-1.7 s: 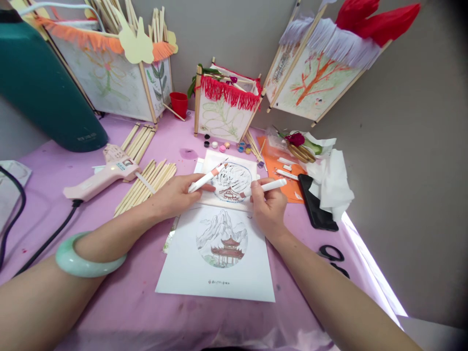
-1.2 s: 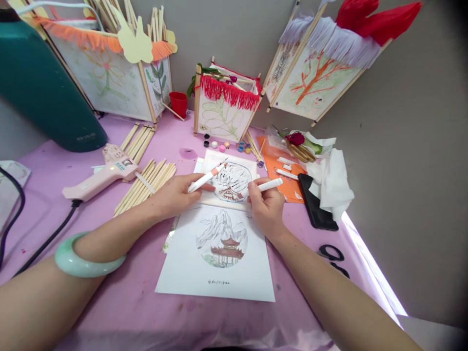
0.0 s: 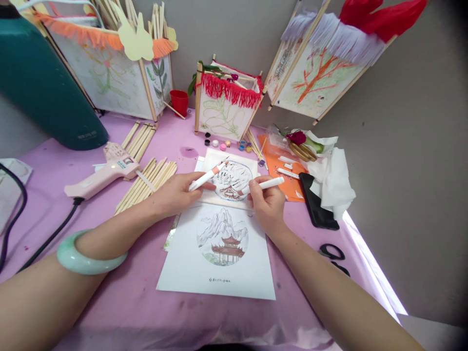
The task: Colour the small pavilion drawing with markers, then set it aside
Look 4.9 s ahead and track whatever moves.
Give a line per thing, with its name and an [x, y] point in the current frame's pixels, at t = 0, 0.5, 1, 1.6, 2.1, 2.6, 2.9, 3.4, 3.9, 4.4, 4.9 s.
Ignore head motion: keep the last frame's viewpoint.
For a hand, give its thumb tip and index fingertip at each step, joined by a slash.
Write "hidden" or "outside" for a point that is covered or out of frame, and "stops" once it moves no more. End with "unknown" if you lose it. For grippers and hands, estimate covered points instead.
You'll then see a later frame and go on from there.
white marker with orange band: [208, 175] [208, 176] [208, 175] [208, 175] [208, 175] [208, 176] [207, 176] [208, 176] [172, 133] [199, 164] [202, 170]
left hand: [201, 192]/[215, 185] [201, 192]/[215, 186] [201, 192]/[215, 185] [201, 193]/[215, 185] [200, 192]/[215, 186] [200, 192]/[215, 186] [200, 193]/[215, 186] [200, 193]/[215, 186] [185, 160]/[194, 154] [197, 179]/[205, 179] [203, 186]/[211, 186]
right hand: [252, 183]/[253, 188] [247, 186]/[247, 189] [250, 185]/[249, 190] [250, 184]/[250, 190] [246, 186]/[247, 190] [244, 189]/[244, 192] [243, 189]/[241, 191] [243, 189]/[243, 191] [244, 189]/[243, 191] [248, 187]/[247, 189] [244, 188]/[242, 191]

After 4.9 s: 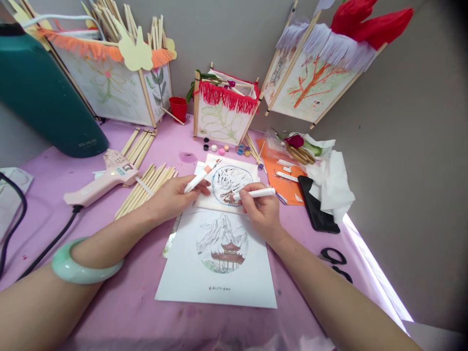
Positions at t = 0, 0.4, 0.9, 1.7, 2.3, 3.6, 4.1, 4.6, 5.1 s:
white marker with brown band: [257, 193] [255, 194] [253, 194] [256, 194] [254, 194] [268, 186] [268, 183] [265, 186] [264, 188]
right hand: [242, 193]/[241, 196] [241, 194]/[240, 196] [240, 195]/[240, 198] [242, 194]/[241, 198] [241, 194]/[240, 196] [263, 180]/[260, 184] [264, 177]/[259, 182] [257, 181]/[256, 186] [254, 185]/[253, 189]

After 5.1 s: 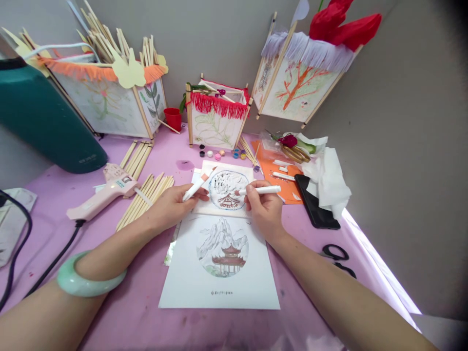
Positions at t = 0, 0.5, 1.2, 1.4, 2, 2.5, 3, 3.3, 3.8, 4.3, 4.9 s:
white marker with brown band: [260, 190] [256, 191] [254, 192] [253, 193] [250, 194] [248, 195] [247, 196] [246, 197] [248, 197] [262, 182] [260, 192]
right hand: [249, 188]/[249, 192] [245, 190]/[245, 193] [243, 191]/[243, 194] [242, 192]/[242, 195] [240, 194]/[239, 197] [238, 195]/[236, 197] [235, 197]/[234, 198] [234, 198]/[233, 199] [236, 199]/[234, 199] [257, 180]/[253, 179] [251, 188]/[249, 193]

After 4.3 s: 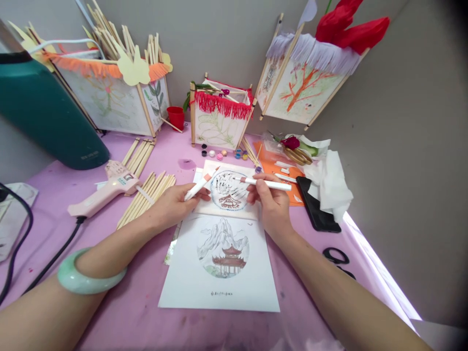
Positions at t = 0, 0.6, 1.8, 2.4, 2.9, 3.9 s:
white marker with brown band: [265, 183] [262, 193] [259, 192] [261, 192] [265, 191] [266, 192]
right hand: [260, 181]/[256, 180] [253, 189]/[251, 194] [250, 191]/[247, 195] [251, 190]/[249, 195] [253, 189]/[251, 195] [257, 188]/[254, 197]

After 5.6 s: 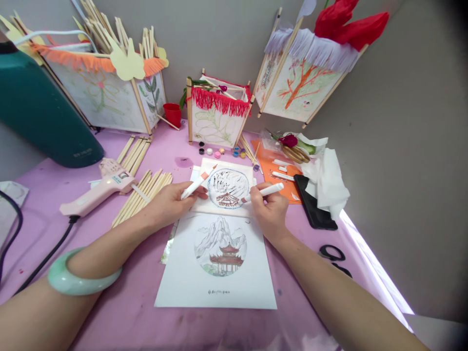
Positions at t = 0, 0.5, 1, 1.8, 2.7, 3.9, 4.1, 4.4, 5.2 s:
white marker with brown band: [264, 192] [263, 192] [263, 192] [264, 193] [250, 198] [248, 198] [247, 198] [252, 196] [266, 192]
right hand: [253, 189]/[252, 196] [252, 190]/[251, 196] [253, 189]/[252, 196] [253, 189]/[251, 196] [238, 199]/[234, 200] [237, 199]/[234, 198] [236, 200]/[232, 199] [238, 198]/[236, 197] [255, 188]/[253, 195]

